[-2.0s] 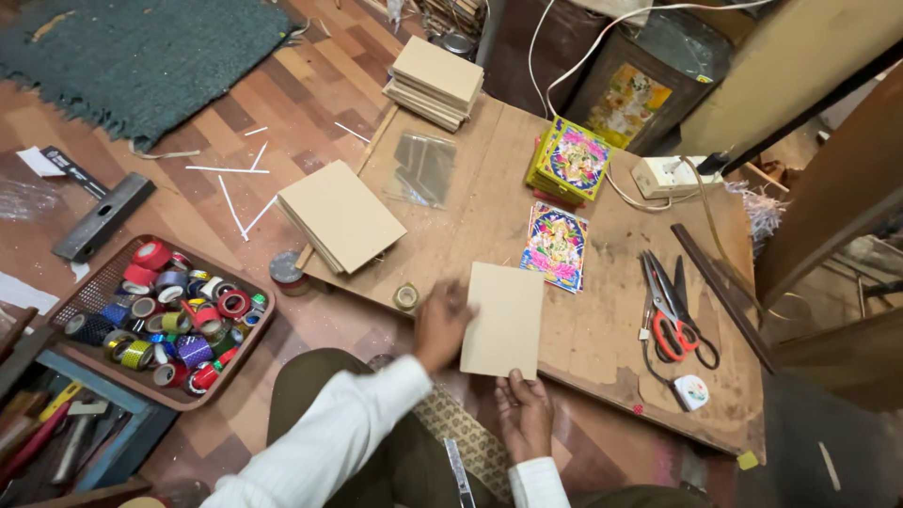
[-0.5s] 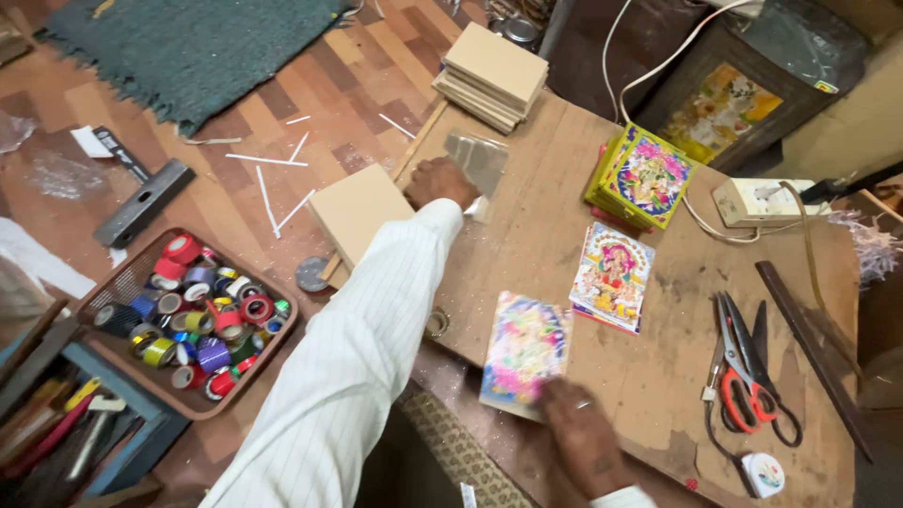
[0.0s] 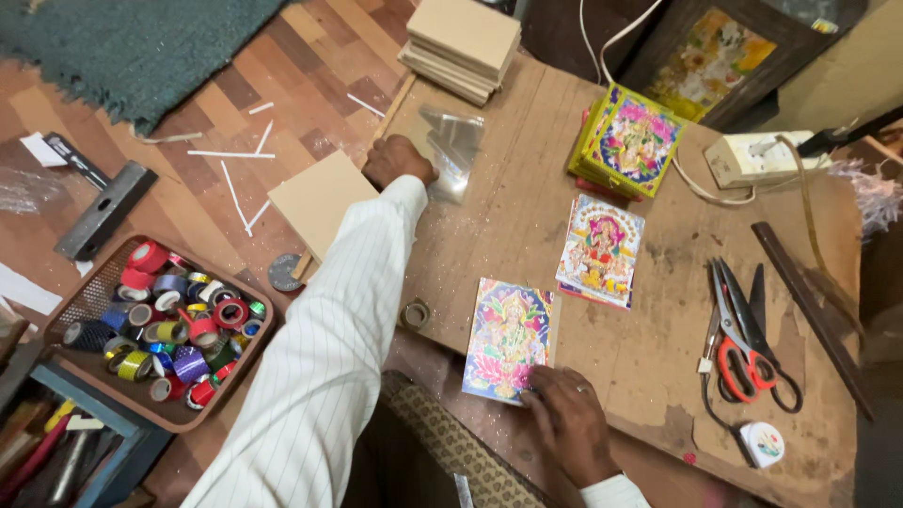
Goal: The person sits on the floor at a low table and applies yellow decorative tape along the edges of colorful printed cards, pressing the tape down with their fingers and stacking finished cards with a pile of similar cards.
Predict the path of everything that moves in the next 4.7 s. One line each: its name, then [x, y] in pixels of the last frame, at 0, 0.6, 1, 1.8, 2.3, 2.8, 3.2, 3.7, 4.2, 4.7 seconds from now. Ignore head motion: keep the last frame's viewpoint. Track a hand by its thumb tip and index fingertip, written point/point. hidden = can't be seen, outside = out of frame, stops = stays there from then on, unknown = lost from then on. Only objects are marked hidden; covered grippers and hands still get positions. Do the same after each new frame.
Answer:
colorful deity card with blue border and pink lotus: [508, 341] [508, 332] [510, 323] [536, 288] [536, 299] [537, 300] [528, 315] [513, 312] stops
beige backing board: [516, 346] [514, 337] [515, 326] [540, 282] [539, 294] [540, 294] [532, 315] hidden hidden hidden
clear glass sheet: [446, 154] [501, 314] [511, 324] [536, 291] [536, 302] [537, 303] [528, 319] hidden hidden hidden
left hand: [433, 175]/[405, 156] [465, 250]/[469, 237] [487, 330]/[465, 305] [509, 294]/[504, 265] [525, 308]/[508, 278] [524, 302]/[506, 273] [519, 310]/[506, 284] [489, 338]/[468, 306] [481, 379]/[477, 345] [478, 366]/[472, 350]
right hand: [529, 396]/[533, 378] [582, 359]/[585, 346] [543, 353]/[562, 337] [545, 313]/[562, 294] [537, 321]/[580, 287] [547, 317]/[575, 295] [553, 346]/[574, 323] [543, 355]/[531, 350] [533, 388]/[554, 366] [536, 378]/[548, 360]

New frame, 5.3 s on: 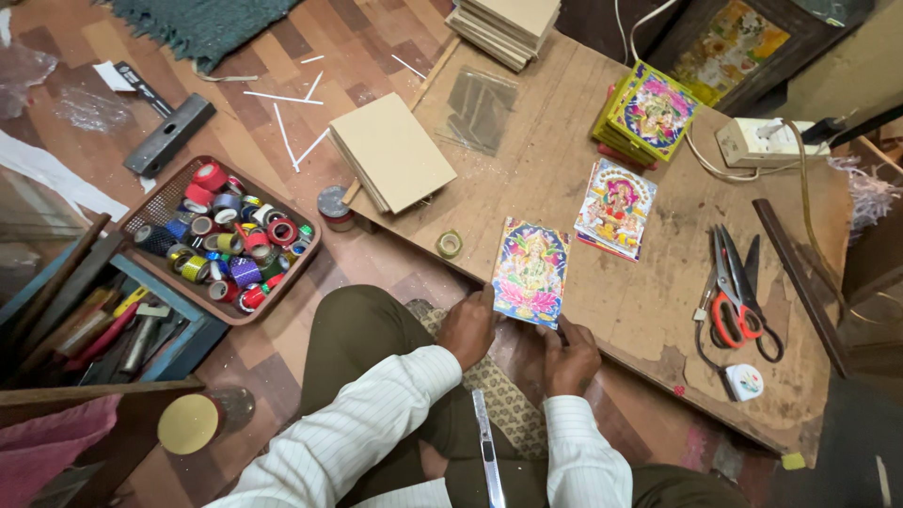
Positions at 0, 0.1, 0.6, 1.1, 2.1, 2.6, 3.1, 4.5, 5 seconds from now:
roll of yellow patterned tape: [449, 244] [449, 244] [449, 244] [449, 244] [448, 244] [507, 289] [520, 335] [471, 314] [473, 314]
left hand: [495, 313]/[489, 295] [498, 312]/[491, 296] [500, 311]/[493, 288] [518, 247]/[517, 215] [446, 251]/[442, 230] [492, 302]/[495, 287] [499, 342]/[505, 331] [482, 315]/[474, 308] [481, 314]/[475, 310]
right hand: [544, 330]/[558, 317] [546, 329]/[559, 314] [546, 326]/[561, 314] [534, 326]/[556, 304] [534, 327]/[551, 307] [551, 326]/[546, 309] [548, 342]/[536, 332] [549, 337]/[552, 341] [550, 334]/[553, 339]

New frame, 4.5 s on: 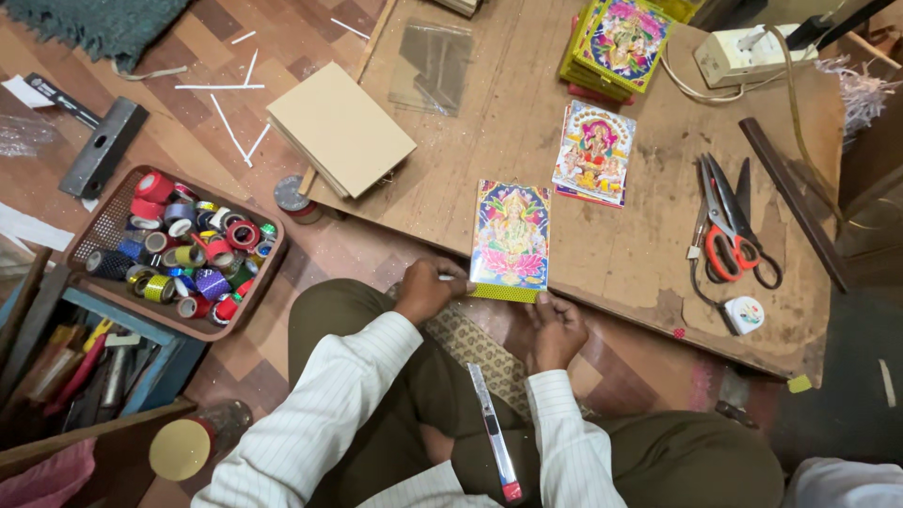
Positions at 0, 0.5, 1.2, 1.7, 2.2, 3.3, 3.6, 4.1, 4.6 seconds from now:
colorful deity card with blue border and pink lotus: [511, 237] [511, 237] [511, 237] [511, 237] [511, 237] [514, 235] [514, 236] [531, 251] [522, 313]
roll of yellow patterned tape: [459, 286] [462, 286] [464, 284] [465, 286] [463, 287] [468, 288] [470, 288] [507, 323] hidden
left hand: [472, 285]/[463, 278] [471, 284]/[464, 280] [472, 282]/[465, 281] [473, 283]/[466, 280] [473, 282]/[470, 280] [478, 279]/[477, 280] [479, 280]/[479, 279] [511, 298]/[504, 290] [529, 304]/[529, 278]
right hand: [544, 295]/[547, 298] [545, 292]/[547, 296] [546, 289]/[548, 296] [546, 287]/[549, 293] [547, 283]/[549, 291] [550, 272]/[548, 271] [530, 267]/[525, 265] [537, 281]/[540, 274] [538, 322]/[543, 306]

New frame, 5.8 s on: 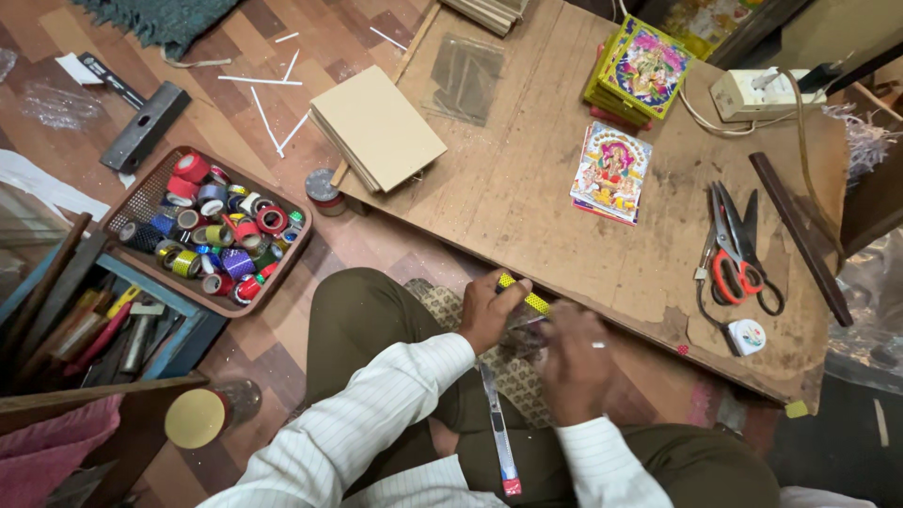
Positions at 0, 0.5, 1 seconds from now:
left hand: [526, 282]/[519, 292] [520, 267]/[510, 270] [507, 293]/[515, 280]
right hand: [563, 330]/[561, 308] [543, 318]/[549, 305] [544, 319]/[546, 306]

